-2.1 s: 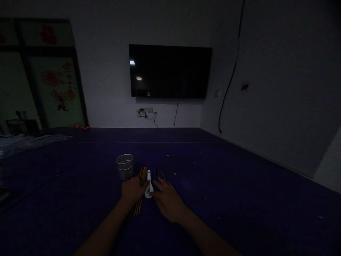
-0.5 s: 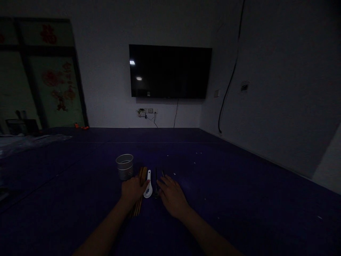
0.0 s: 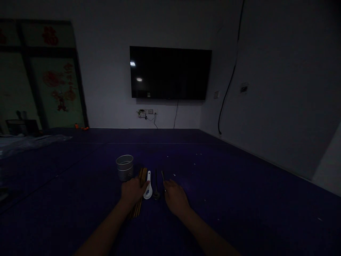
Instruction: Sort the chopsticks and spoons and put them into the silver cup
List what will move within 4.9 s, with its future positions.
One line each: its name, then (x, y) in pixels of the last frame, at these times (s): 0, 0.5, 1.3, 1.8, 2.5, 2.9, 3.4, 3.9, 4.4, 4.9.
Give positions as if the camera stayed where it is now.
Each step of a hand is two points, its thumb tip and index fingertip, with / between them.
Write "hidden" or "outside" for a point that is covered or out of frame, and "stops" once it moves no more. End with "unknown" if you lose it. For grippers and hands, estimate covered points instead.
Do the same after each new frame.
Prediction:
silver metal cup: (125, 168) (125, 168) (125, 168) (127, 164) (163, 176) (166, 179) (179, 171) stops
left hand: (149, 182)/(139, 185) (149, 181)/(139, 185) (130, 169)/(127, 160) (130, 168)/(131, 165) (158, 190)/(160, 191) (162, 191)/(164, 190) (142, 172)/(140, 171) (139, 177)/(136, 183) stops
right hand: (167, 192)/(161, 185) (166, 192)/(160, 183) (166, 187)/(161, 180) (166, 187)/(161, 180) (165, 182)/(170, 163) (165, 185)/(170, 167) (174, 177)/(184, 170) (175, 177)/(185, 170) (173, 174)/(185, 159) (161, 190)/(156, 188)

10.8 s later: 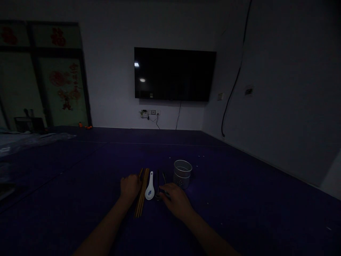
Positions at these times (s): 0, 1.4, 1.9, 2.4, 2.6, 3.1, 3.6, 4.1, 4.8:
pair of wooden chopsticks: (136, 191) (135, 190) (135, 191) (134, 190) (134, 190) (134, 190) (135, 183) (156, 193) (159, 188)
left hand: (139, 180)/(136, 183) (138, 179)/(136, 183) (139, 179)/(136, 184) (137, 179)/(135, 183) (136, 179)/(134, 183) (136, 183)/(136, 183) (136, 169)/(135, 163) (155, 176)/(152, 166) (160, 179)/(160, 174)
right hand: (161, 194)/(157, 189) (162, 194)/(157, 189) (161, 194)/(157, 190) (161, 194)/(156, 190) (161, 194)/(156, 190) (161, 194)/(157, 191) (161, 193)/(157, 188) (155, 191)/(156, 201) (158, 193)/(160, 199)

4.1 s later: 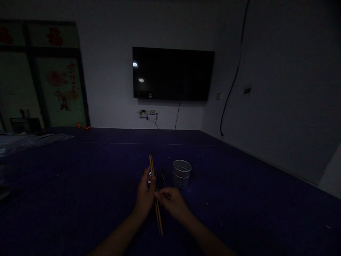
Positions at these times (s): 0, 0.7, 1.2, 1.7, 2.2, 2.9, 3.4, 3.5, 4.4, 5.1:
pair of wooden chopsticks: (156, 193) (158, 189) (160, 181) (173, 184) (201, 145) (189, 155) stops
left hand: (154, 177)/(151, 167) (160, 180)/(159, 174) (161, 186)/(163, 190) (166, 194)/(169, 189) (146, 175)/(147, 173) (142, 176)/(141, 181) (137, 178)/(134, 183) (138, 179)/(134, 185) (139, 181)/(136, 187) (140, 182)/(137, 188)
right hand: (154, 192)/(155, 202) (157, 194)/(159, 200) (161, 190)/(160, 195) (171, 187)/(167, 182) (201, 143)/(196, 146) (187, 151)/(188, 157) (187, 154)/(187, 161) (186, 154)/(187, 161) (185, 154)/(186, 158) (189, 151)/(190, 152)

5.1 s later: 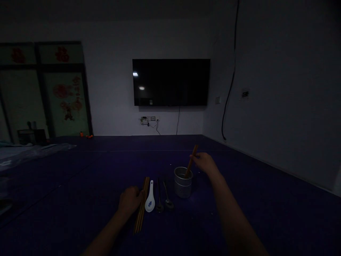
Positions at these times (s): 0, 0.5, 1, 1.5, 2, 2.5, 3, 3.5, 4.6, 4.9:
right hand: (190, 157)/(191, 158) (190, 157)/(191, 163) (189, 157)/(191, 163) (191, 156)/(195, 167) (168, 162)/(171, 171) (165, 184)/(155, 185) (162, 186)/(154, 188) (163, 186)/(155, 188) (162, 187)/(157, 190) (162, 186)/(157, 191)

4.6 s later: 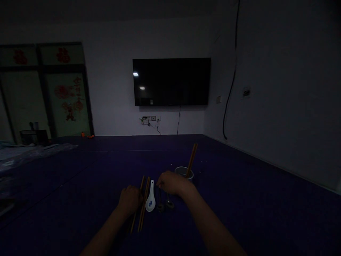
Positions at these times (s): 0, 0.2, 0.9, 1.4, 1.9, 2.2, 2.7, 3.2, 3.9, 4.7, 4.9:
pair of wooden chopsticks: (137, 204) (136, 203) (146, 192) (153, 194) (155, 184) (182, 152) (195, 155) (194, 159) (193, 163) stops
left hand: (140, 196)/(139, 198) (138, 196)/(138, 198) (150, 181)/(152, 188) (153, 182)/(157, 187) (148, 180)/(153, 185) (143, 183)/(145, 186) (141, 184)/(144, 187) (142, 185)/(144, 191) stops
right hand: (161, 187)/(156, 190) (161, 187)/(157, 191) (150, 170)/(152, 182) (149, 172)/(153, 178) (150, 165)/(157, 171) (182, 142)/(184, 149) (196, 147)/(197, 153) (193, 153)/(196, 160) (193, 157)/(196, 164) (190, 159)/(197, 167) (189, 158)/(195, 166)

